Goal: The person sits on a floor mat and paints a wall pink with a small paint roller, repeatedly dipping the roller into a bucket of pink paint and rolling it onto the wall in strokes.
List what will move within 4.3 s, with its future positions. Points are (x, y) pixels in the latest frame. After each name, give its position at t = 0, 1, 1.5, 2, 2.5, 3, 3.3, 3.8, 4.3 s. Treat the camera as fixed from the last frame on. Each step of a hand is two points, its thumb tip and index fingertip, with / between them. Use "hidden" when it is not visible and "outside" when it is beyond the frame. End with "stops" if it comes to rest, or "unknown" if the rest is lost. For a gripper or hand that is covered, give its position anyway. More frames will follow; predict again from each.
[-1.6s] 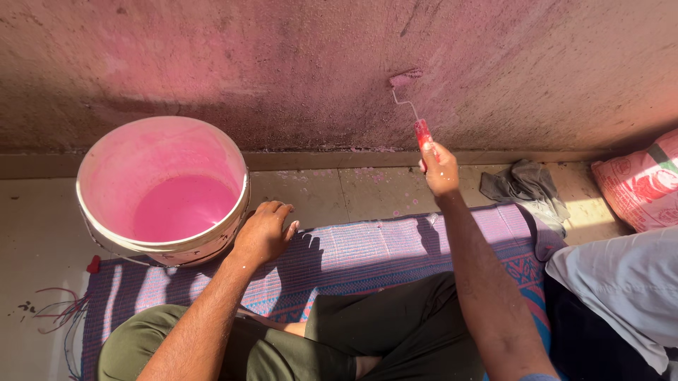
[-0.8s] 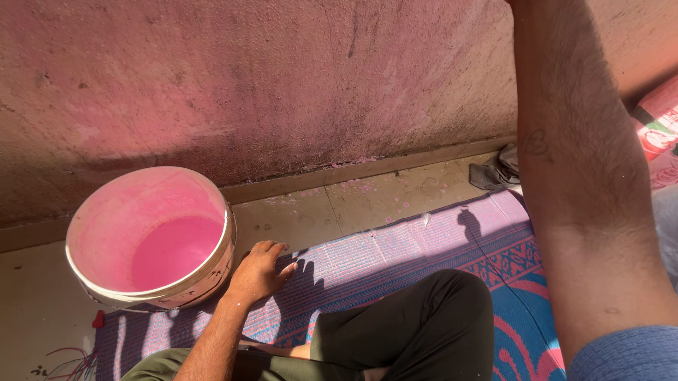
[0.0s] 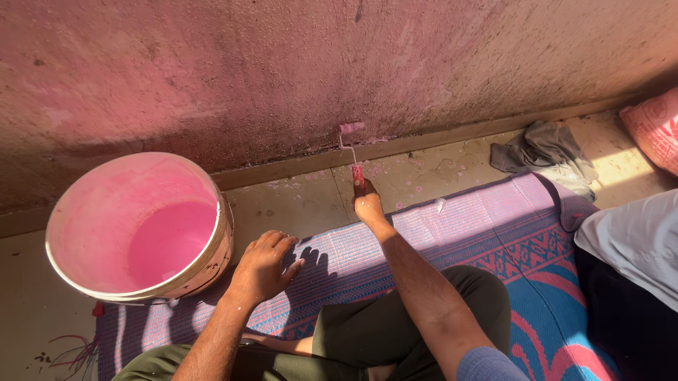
small paint roller with red handle: (354, 159) (392, 163) (355, 173) (291, 190) (317, 159) (303, 164) (290, 162) (280, 161) (268, 164)
right hand: (355, 171)/(351, 176) (400, 176)/(398, 185) (363, 196)/(359, 204) (309, 206)/(312, 203) (338, 171)/(341, 158) (325, 170)/(322, 162) (309, 172)/(308, 167) (300, 158)/(294, 153) (287, 158)/(280, 153)

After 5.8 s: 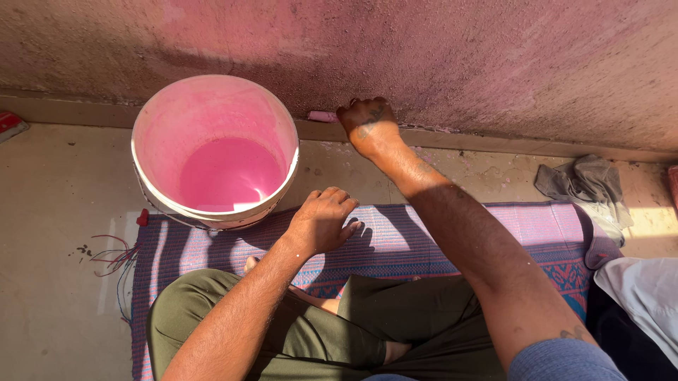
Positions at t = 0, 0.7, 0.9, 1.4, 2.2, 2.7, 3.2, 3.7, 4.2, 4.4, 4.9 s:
small paint roller with red handle: (331, 117) (449, 45) (449, 79) (395, 177) (383, 187) (361, 199) (348, 209) (330, 216) (326, 218) (324, 218) (313, 220)
white bucket of pink paint: (216, 151) (216, 151) (216, 151) (219, 154) (290, 188) (296, 193) (301, 197) stops
left hand: (356, 227)/(353, 204) (355, 213)/(355, 190) (283, 162)/(278, 142) (153, 145)/(152, 139) (239, 192)/(226, 155) (250, 201)/(235, 160) (257, 203)/(241, 162) stops
right hand: (352, 123)/(348, 119) (475, 69)/(486, 44) (465, 112)/(478, 96) (407, 204)/(400, 194) (398, 218)/(393, 203) (382, 229)/(385, 217) (378, 235)/(376, 218) (344, 228)/(345, 215) (343, 231)/(352, 211) (340, 228)/(348, 209) (318, 238)/(328, 218)

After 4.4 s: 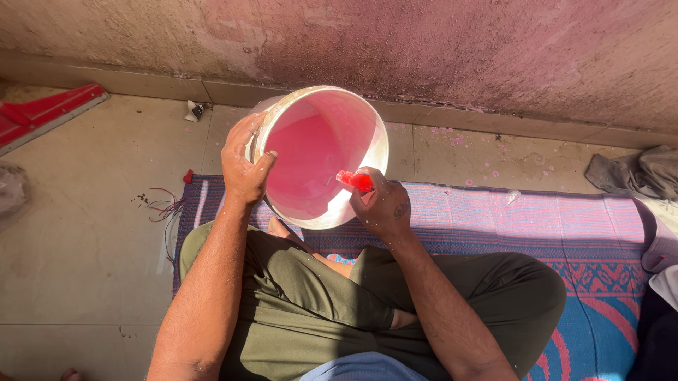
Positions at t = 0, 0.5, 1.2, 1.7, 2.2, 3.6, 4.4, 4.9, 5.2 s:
small paint roller with red handle: (339, 177) (330, 179) (320, 172) (314, 157) (311, 137) (307, 180) (295, 130) (322, 156) (314, 175)
right hand: (353, 188)/(362, 169) (333, 197)/(343, 180) (323, 181)/(329, 172) (317, 161)/(321, 158) (323, 154)/(325, 141) (309, 186)/(314, 181) (301, 142)/(312, 141) (329, 168)/(327, 155) (320, 173)/(319, 173)

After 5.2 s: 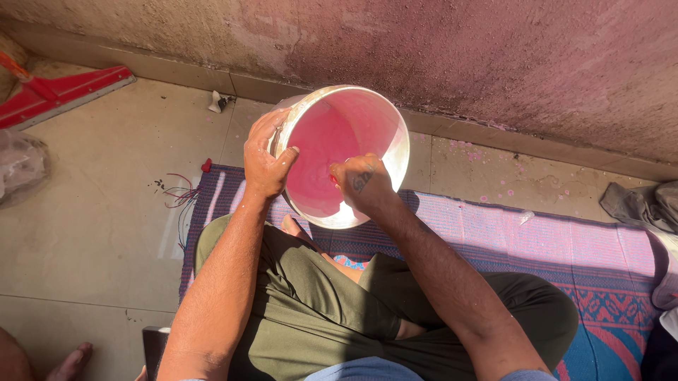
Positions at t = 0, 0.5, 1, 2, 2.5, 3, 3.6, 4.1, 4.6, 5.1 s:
small paint roller with red handle: (333, 178) (324, 167) (325, 133) (301, 154) (314, 136) (333, 143) (338, 139) (362, 153) (342, 182) (332, 168)
white bucket of pink paint: (341, 156) (344, 158) (340, 155) (331, 145) (325, 139) (327, 141) (327, 139) (330, 143) (342, 161) (343, 162)
left hand: (298, 152)/(289, 113) (302, 153)/(293, 114) (297, 150)/(289, 113) (282, 142)/(276, 108) (274, 135)/(268, 105) (276, 138)/(270, 106) (275, 138)/(270, 106) (280, 143)/(273, 108) (298, 154)/(292, 116) (301, 155)/(294, 115)
right hand: (339, 176)/(338, 176) (324, 171)/(325, 160) (334, 147)/(340, 139) (310, 160)/(310, 155) (325, 155)/(324, 135) (355, 175)/(354, 155) (364, 177)/(364, 157) (378, 186)/(385, 169) (347, 193)/(350, 182) (339, 181)/(342, 179)

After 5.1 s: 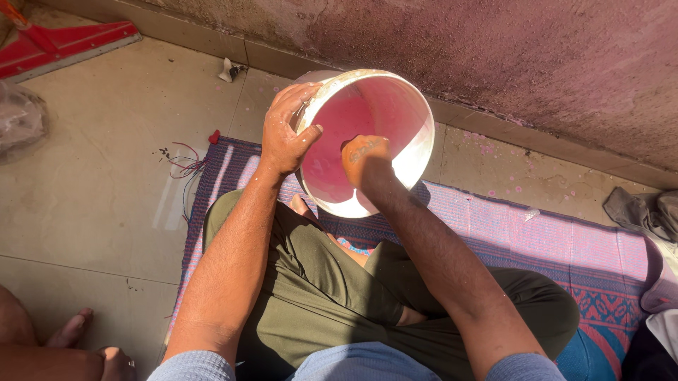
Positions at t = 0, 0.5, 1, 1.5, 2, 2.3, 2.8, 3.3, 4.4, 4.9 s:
small paint roller with red handle: (345, 148) (352, 136) (355, 118) (348, 146) (335, 123) (318, 127) (334, 157) (355, 162) (380, 184) (350, 174)
white bucket of pink paint: (362, 143) (363, 140) (357, 131) (357, 131) (356, 130) (355, 130) (356, 133) (358, 138) stops
left hand: (321, 132)/(316, 90) (320, 132)/(316, 89) (311, 126)/(307, 85) (310, 125)/(307, 84) (307, 124)/(305, 83) (308, 124)/(304, 84) (308, 127)/(305, 85) (313, 129)/(310, 87) (318, 133)/(315, 90) (318, 133)/(315, 90)
right hand: (351, 163)/(354, 161) (361, 146)/(358, 140) (363, 132)/(364, 129) (356, 156)/(356, 154) (342, 134)/(345, 125) (328, 138)/(333, 139) (350, 162)/(341, 157) (366, 169)/(362, 156) (399, 191)/(396, 171) (369, 180)/(366, 159)

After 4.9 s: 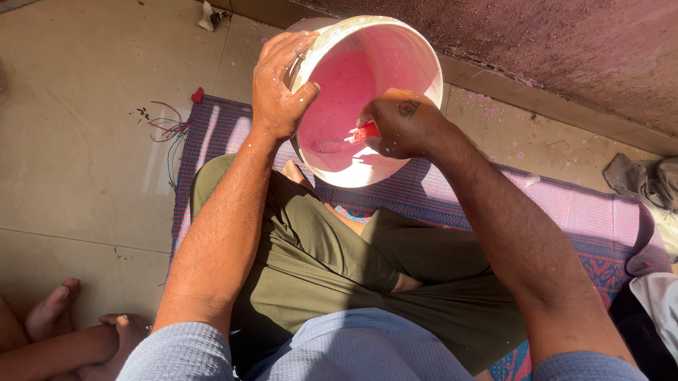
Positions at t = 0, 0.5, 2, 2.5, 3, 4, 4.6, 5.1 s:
small paint roller with red handle: (351, 138) (377, 153) (346, 76) (345, 71) (373, 88) (364, 112) (376, 105) (351, 123)
white bucket of pink paint: (364, 101) (362, 96) (356, 89) (359, 97) (357, 90) (354, 86) (351, 81) (357, 91)
left hand: (316, 91)/(313, 40) (311, 88)/(309, 37) (301, 85)/(299, 34) (302, 89)/(302, 38) (301, 84)/(300, 33) (299, 82)/(294, 32) (292, 73)/(286, 26) (300, 85)/(298, 34)
right hand: (371, 145)/(368, 122) (406, 161)/(395, 140) (354, 103)/(345, 107) (353, 92)/(347, 102) (385, 122)/(380, 121) (384, 150)/(402, 137) (394, 139)/(410, 123) (357, 133)/(360, 120)

